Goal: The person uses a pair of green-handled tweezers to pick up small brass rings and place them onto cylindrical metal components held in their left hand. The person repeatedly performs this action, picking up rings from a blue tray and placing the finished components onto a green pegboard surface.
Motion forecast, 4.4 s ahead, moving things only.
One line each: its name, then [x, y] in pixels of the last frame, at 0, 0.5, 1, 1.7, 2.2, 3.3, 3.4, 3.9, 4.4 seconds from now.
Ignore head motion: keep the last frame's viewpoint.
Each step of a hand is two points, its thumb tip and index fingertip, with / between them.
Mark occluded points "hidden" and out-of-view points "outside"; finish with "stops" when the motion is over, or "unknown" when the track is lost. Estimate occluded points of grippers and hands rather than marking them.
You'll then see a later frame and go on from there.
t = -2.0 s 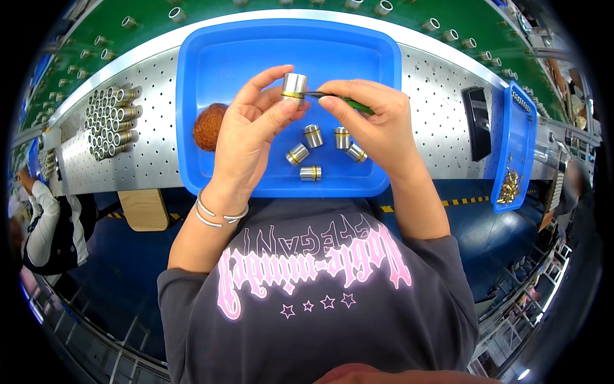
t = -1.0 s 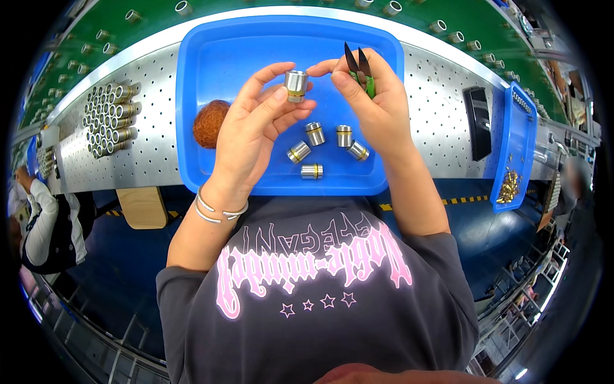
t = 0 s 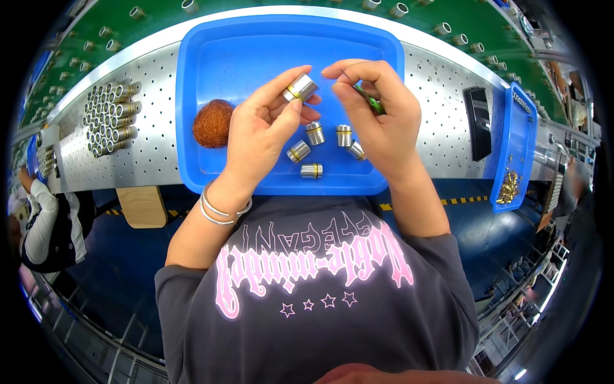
green-handled snips: [365, 94] [358, 92] [344, 96] [398, 45] [443, 7] [356, 92] [371, 89] [362, 111] [345, 85]
steel fitting with brass ring: [301, 89] [287, 75] [297, 82] [261, 16] outside outside stops
steel fitting with brass ring: hidden hidden hidden [440, 2] [434, 3] [299, 88] [288, 84] [290, 82] [311, 92]
left hand: [299, 102]/[307, 71] [294, 90]/[286, 58] [305, 98]/[293, 59] [247, 8]/[263, 17] outside [297, 105]/[291, 65] [282, 93]/[286, 62] [288, 94]/[283, 58] [304, 108]/[304, 60]
right hand: [340, 86]/[344, 79] [335, 101]/[345, 81] [325, 99]/[326, 86] [374, 44]/[371, 37] [437, 5]/[441, 3] [323, 101]/[325, 95] [333, 98]/[337, 96] [337, 118]/[340, 107] [321, 91]/[326, 89]

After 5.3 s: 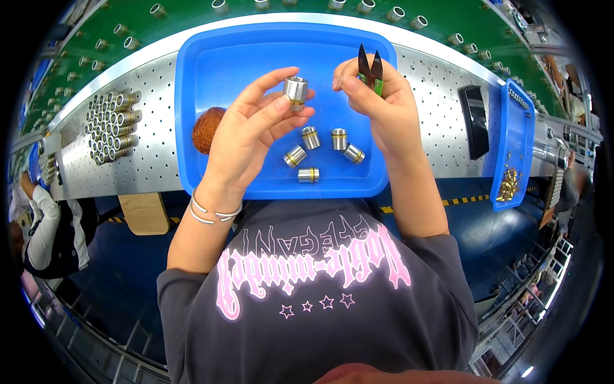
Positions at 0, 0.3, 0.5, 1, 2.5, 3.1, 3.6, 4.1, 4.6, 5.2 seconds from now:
green-handled snips: [371, 76] [366, 76] [364, 61] [415, 60] [331, 95] [326, 94] [343, 85] [359, 68] [366, 65] [346, 85]
steel fitting with brass ring: [296, 91] [298, 92] [303, 98] [291, 90] [284, 84] [286, 85] [291, 87] [285, 85] [286, 86] [276, 81]
left hand: [287, 98]/[294, 71] [295, 102]/[297, 72] [302, 109]/[303, 74] [291, 101]/[293, 70] [285, 97]/[280, 67] [284, 93]/[285, 65] [278, 88]/[287, 67] [277, 88]/[288, 67] [289, 98]/[291, 67] [282, 93]/[278, 65]
right hand: [343, 80]/[343, 81] [334, 86]/[333, 87] [332, 66]/[328, 72] [402, 47]/[393, 51] [315, 101]/[316, 86] [308, 108]/[312, 91] [320, 87]/[319, 78] [332, 64]/[335, 66] [337, 64]/[338, 65] [327, 90]/[332, 69]

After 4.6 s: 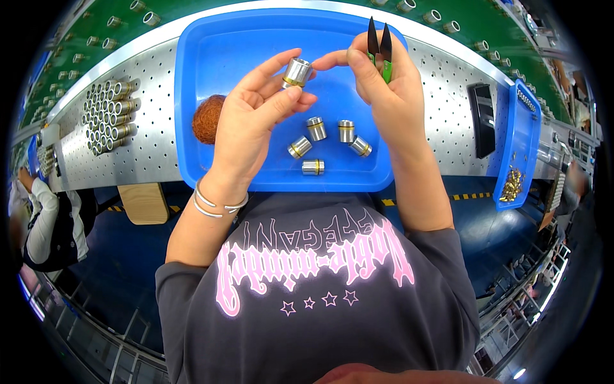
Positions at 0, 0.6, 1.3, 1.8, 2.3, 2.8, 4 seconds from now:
green-handled snips: [380, 56] [359, 76] [339, 86] [365, 73] [456, 6] [408, 10] [367, 97]
steel fitting with brass ring: [296, 74] [285, 68] [291, 72] [268, 55] outside outside outside
steel fitting with brass ring: hidden hidden hidden hidden [439, 1] [365, 11] [290, 66]
left hand: [297, 87]/[299, 55] [289, 81]/[285, 52] [299, 88]/[286, 50] [286, 68]/[279, 53] outside [313, 44]/[319, 18] [282, 73]/[288, 48]
right hand: [350, 54]/[351, 55] [338, 80]/[344, 58] [322, 89]/[326, 77] [350, 81]/[353, 63] [450, 3]/[450, 2] [381, 11]/[377, 7] [341, 102]/[345, 97]

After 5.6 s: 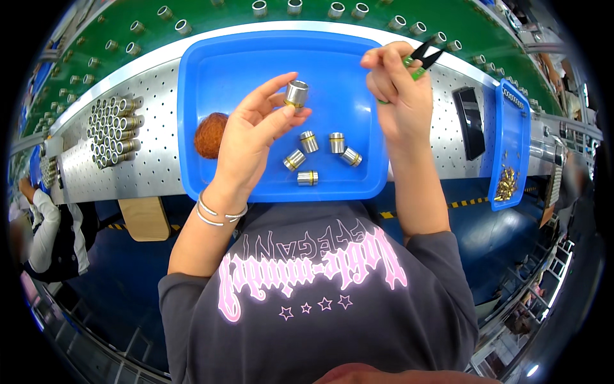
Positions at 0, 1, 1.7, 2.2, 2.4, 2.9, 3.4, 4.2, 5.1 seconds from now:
green-handled snips: [416, 64] [325, 98] [330, 99] [327, 93] [336, 88] [332, 92] [363, 75] [329, 97] [356, 89]
steel fitting with brass ring: [296, 94] [279, 88] [285, 88] [285, 90] [287, 90] [283, 88] [283, 88] [285, 86] [283, 36]
left hand: [296, 110]/[295, 78] [281, 99]/[274, 70] [286, 100]/[280, 69] [284, 100]/[283, 71] [278, 93]/[286, 72] [291, 103]/[289, 72] [288, 100]/[291, 73] [295, 101]/[285, 69] [273, 39]/[280, 39]
right hand: [383, 53]/[375, 57] [311, 104]/[313, 90] [314, 104]/[314, 92] [314, 99]/[314, 87] [315, 93]/[316, 82] [315, 97]/[315, 81] [333, 82]/[342, 60] [313, 102]/[314, 88] [365, 88]/[360, 77]

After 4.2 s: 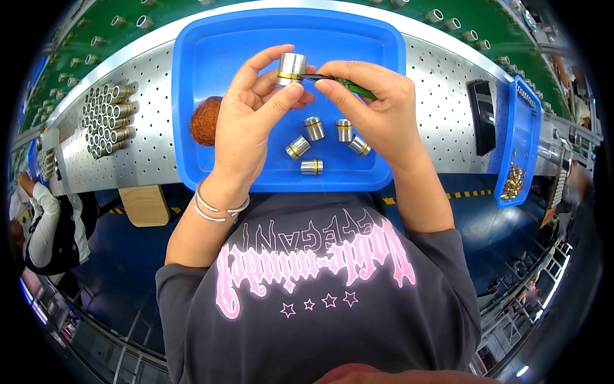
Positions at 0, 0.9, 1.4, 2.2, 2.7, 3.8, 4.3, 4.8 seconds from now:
green-handled snips: [340, 83] [369, 74] outside [380, 32] [346, 75] [394, 81] [398, 44] [445, 48]
steel fitting with brass ring: [291, 69] [289, 12] outside outside stops
steel fitting with brass ring: hidden outside outside [344, 18] [294, 57] [314, 87] [319, 89] [302, 79]
left hand: [301, 85]/[291, 49] [277, 15]/[286, 17] outside [328, 51]/[332, 13] [295, 80]/[293, 41] [301, 93]/[304, 60] [313, 100]/[315, 65] [300, 93]/[300, 59]
right hand: [321, 87]/[323, 71] [378, 74]/[374, 61] outside [351, 31]/[347, 25] [322, 83]/[319, 70] [358, 78]/[357, 68] [370, 48]/[355, 49] [438, 30]/[428, 26]

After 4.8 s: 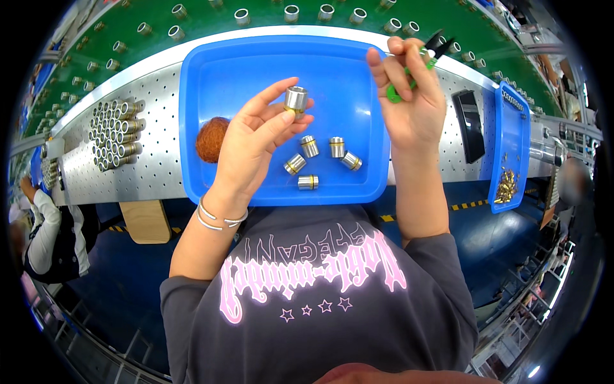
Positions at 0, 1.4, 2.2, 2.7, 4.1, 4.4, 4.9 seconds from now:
green-handled snips: [420, 63] [329, 102] [324, 104] [344, 87] [328, 104] [330, 106] [342, 101]
steel fitting with brass ring: [296, 100] [284, 93] [282, 95] [285, 98] [280, 95] [282, 97] [287, 103]
left hand: [295, 113]/[294, 82] [286, 104]/[281, 76] [286, 104]/[283, 78] [282, 102]/[286, 78] [294, 110]/[285, 74] [297, 111]/[287, 75] [303, 119]/[292, 80]
right hand: [414, 47]/[404, 45] [315, 107]/[316, 93] [311, 109]/[311, 96] [320, 90]/[320, 86] [313, 108]/[313, 94] [315, 109]/[315, 95] [319, 103]/[322, 93]

